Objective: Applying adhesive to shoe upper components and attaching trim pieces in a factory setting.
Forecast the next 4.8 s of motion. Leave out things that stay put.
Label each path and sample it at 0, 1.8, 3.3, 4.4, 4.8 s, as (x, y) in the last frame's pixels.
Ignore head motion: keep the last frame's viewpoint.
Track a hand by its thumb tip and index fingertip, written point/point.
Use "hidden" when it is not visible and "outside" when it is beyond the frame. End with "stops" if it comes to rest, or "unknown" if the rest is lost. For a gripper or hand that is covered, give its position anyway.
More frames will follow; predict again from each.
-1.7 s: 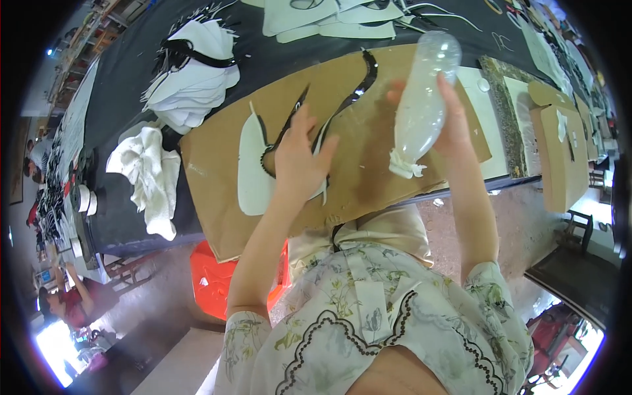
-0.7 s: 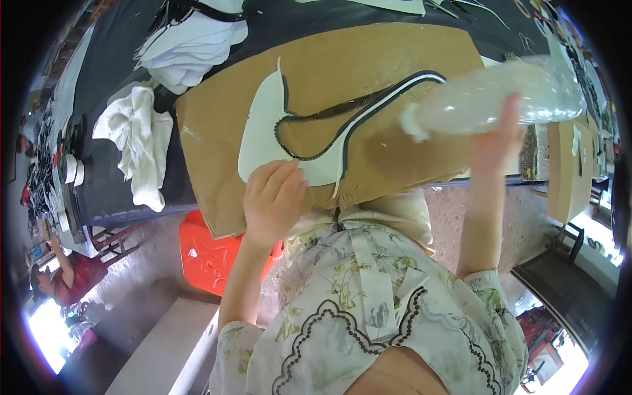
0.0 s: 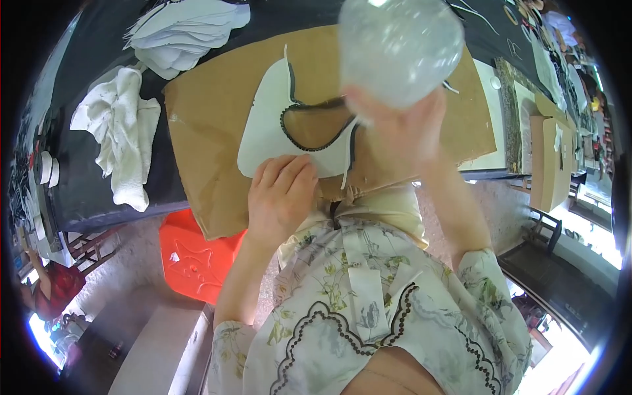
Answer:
clear plastic glue bottle: (398, 51) (433, 40) (432, 190) (500, 89) (508, 162)
white shoe upper with black straps: (267, 138) (273, 122) (271, 131) (313, 133) outside
left hand: (311, 180)/(312, 168) (304, 175)/(306, 167) (310, 176)/(311, 166) (266, 141)/(251, 131) unknown
right hand: (352, 93)/(386, 52) (416, 68)/(448, 40) (427, 151)/(407, 118) (475, 104)/(487, 89) (527, 177)/(515, 148)

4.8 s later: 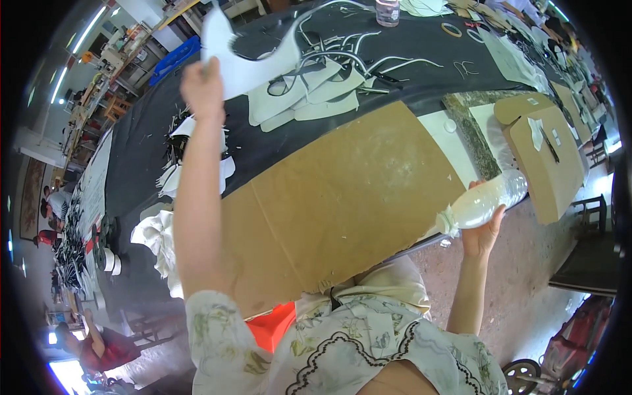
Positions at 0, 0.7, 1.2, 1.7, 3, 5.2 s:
clear plastic glue bottle: (483, 201) (465, 184) (462, 186) (465, 181) (466, 176) (420, 147)
crumpled white cloth: (158, 242) (158, 242) (333, 146) (385, 153) (197, 212) (197, 212)
white shoe upper with black straps: (235, 65) (293, 91) stops
white shoe upper with black straps: (207, 146) (207, 146) (207, 146) (207, 146) (223, 136) (331, 236)
left hand: (224, 62)/(217, 70) (166, 198)/(130, 199) (320, 185)/(311, 160) (400, 159)/(401, 139) (205, 170)/(188, 151) (308, 197)/(304, 183)
right hand: (506, 207)/(488, 183) (483, 179)/(459, 162) (481, 184)/(456, 163) (487, 185)/(459, 164) (487, 173)/(460, 157) (414, 161)/(424, 137)

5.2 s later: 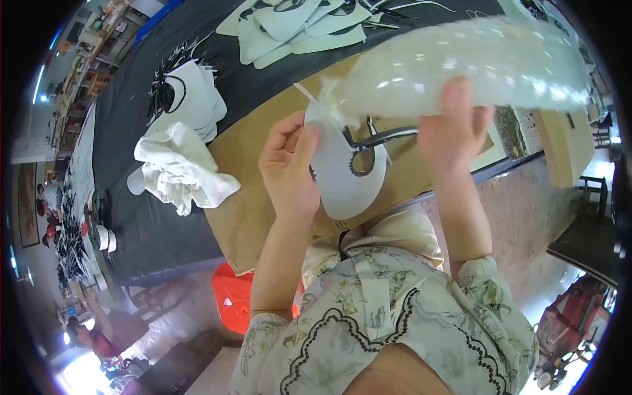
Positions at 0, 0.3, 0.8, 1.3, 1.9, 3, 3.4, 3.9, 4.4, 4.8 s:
clear plastic glue bottle: (454, 71) (448, 57) (483, 83) (402, 101) (407, 104) (492, 80) (489, 109) (496, 103) (501, 115) (500, 110)
white shoe upper with black straps: (337, 180) (331, 176) (320, 165) (296, 114) (283, 84) (276, 78) (265, 77) (241, 75) (245, 69) (244, 83)
left hand: (311, 132)/(306, 116) (311, 130)/(307, 116) (290, 117)/(287, 103) (261, 75)/(257, 62) (351, 109)/(345, 87) (344, 108)/(329, 72) (320, 101)/(305, 70) (317, 90)/(286, 67) (325, 86)/(287, 63) (328, 86)/(285, 67)
right hand: (449, 86)/(458, 62) (433, 65)/(444, 43) (505, 85)/(484, 62) (418, 63)/(366, 81) (432, 64)/(371, 82) (482, 86)/(488, 57) (475, 126)/(486, 98) (489, 111)/(498, 89) (482, 122)/(495, 101) (500, 112)/(505, 101)

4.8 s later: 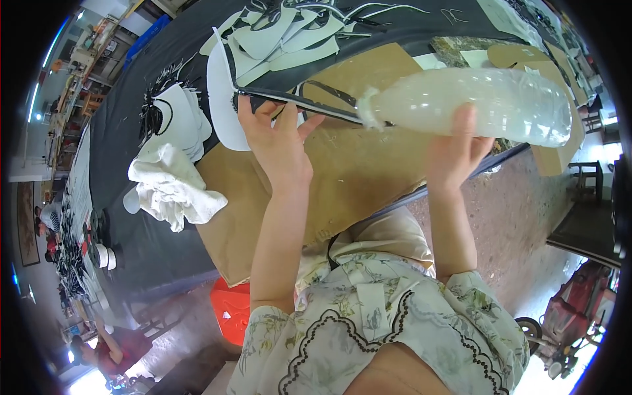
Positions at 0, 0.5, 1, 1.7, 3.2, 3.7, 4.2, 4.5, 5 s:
clear plastic glue bottle: (467, 105) (414, 140) (390, 137) (454, 70) (427, 153) (417, 167) (406, 161) (386, 105) (354, 117)
white shoe upper with black straps: (222, 104) (230, 105) (241, 119) (243, 118) (265, 209) (265, 208) (266, 208) (265, 208) (265, 213)
left hand: (294, 102)/(256, 87) (291, 98)/(258, 86) (319, 109)/(292, 88) (325, 111)/(290, 91) (308, 201)/(295, 181) (314, 173)/(300, 157) (328, 175)/(301, 152) (323, 175)/(299, 150) (296, 175)/(282, 156)
right hand: (466, 106)/(473, 95) (446, 116)/(402, 106) (425, 111)/(370, 109) (420, 71)/(441, 50) (436, 144)/(412, 143) (427, 171)/(409, 154) (415, 156)/(395, 147) (369, 129)/(370, 102) (325, 182)/(332, 134)

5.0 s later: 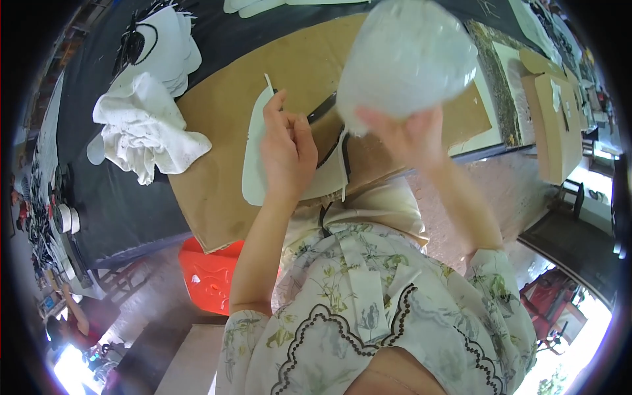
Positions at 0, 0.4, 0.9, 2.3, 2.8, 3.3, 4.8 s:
clear plastic glue bottle: (405, 64) (396, 62) (444, 12) (402, 103) (442, 144) (458, 91) (474, 92)
white shoe upper with black straps: (255, 166) (255, 168) (254, 167) (252, 165) (253, 165) (263, 161) outside
white shoe upper with black straps: (168, 43) (168, 43) (168, 43) (168, 43) (168, 43) (168, 43) outside
left hand: (300, 122)/(285, 98) (295, 116)/(282, 96) (293, 116)/(277, 98) (295, 112)/(277, 91) (290, 112)/(277, 96) (262, 143)/(240, 130) unknown
right hand: (350, 134)/(371, 78) (361, 99)/(381, 58) (401, 34)/(427, 14) (347, 148)/(365, 104) (391, 183)/(417, 139) (484, 91)/(463, 71) (501, 96)/(475, 69)

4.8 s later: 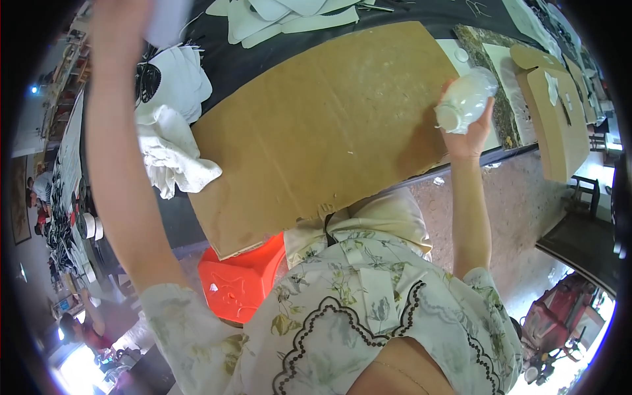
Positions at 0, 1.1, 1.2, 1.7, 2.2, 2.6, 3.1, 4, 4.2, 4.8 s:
clear plastic glue bottle: (466, 100) (455, 95) (453, 95) (454, 108) (458, 107) (456, 105) (463, 103) (462, 98) (505, 98) (466, 41)
crumpled white cloth: (173, 153) (162, 156) (159, 152) (336, 95) (386, 30) (345, 53) (130, 180) (140, 186) stops
white shoe upper with black straps: (168, 22) (187, 97) (187, 97) (187, 97) (187, 97) (187, 97) (187, 97) (225, 19) (276, 71) (337, 141)
left hand: outside (190, 155)/(159, 143) (163, 170)/(142, 164) (352, 134)/(348, 101) (382, 35)/(368, 27) (310, 62)/(289, 44) (171, 143)/(149, 138) (200, 7)/outside (257, 53)/(261, 49) (329, 109)/(329, 93)
right hand: (493, 100)/(465, 77) (481, 95)/(454, 75) (480, 94)/(452, 76) (483, 105)/(451, 88) (484, 107)/(451, 87) (483, 105)/(454, 84) (486, 102)/(463, 82) (488, 103)/(460, 81) (534, 104)/(507, 65) (512, 47)/(487, 24)

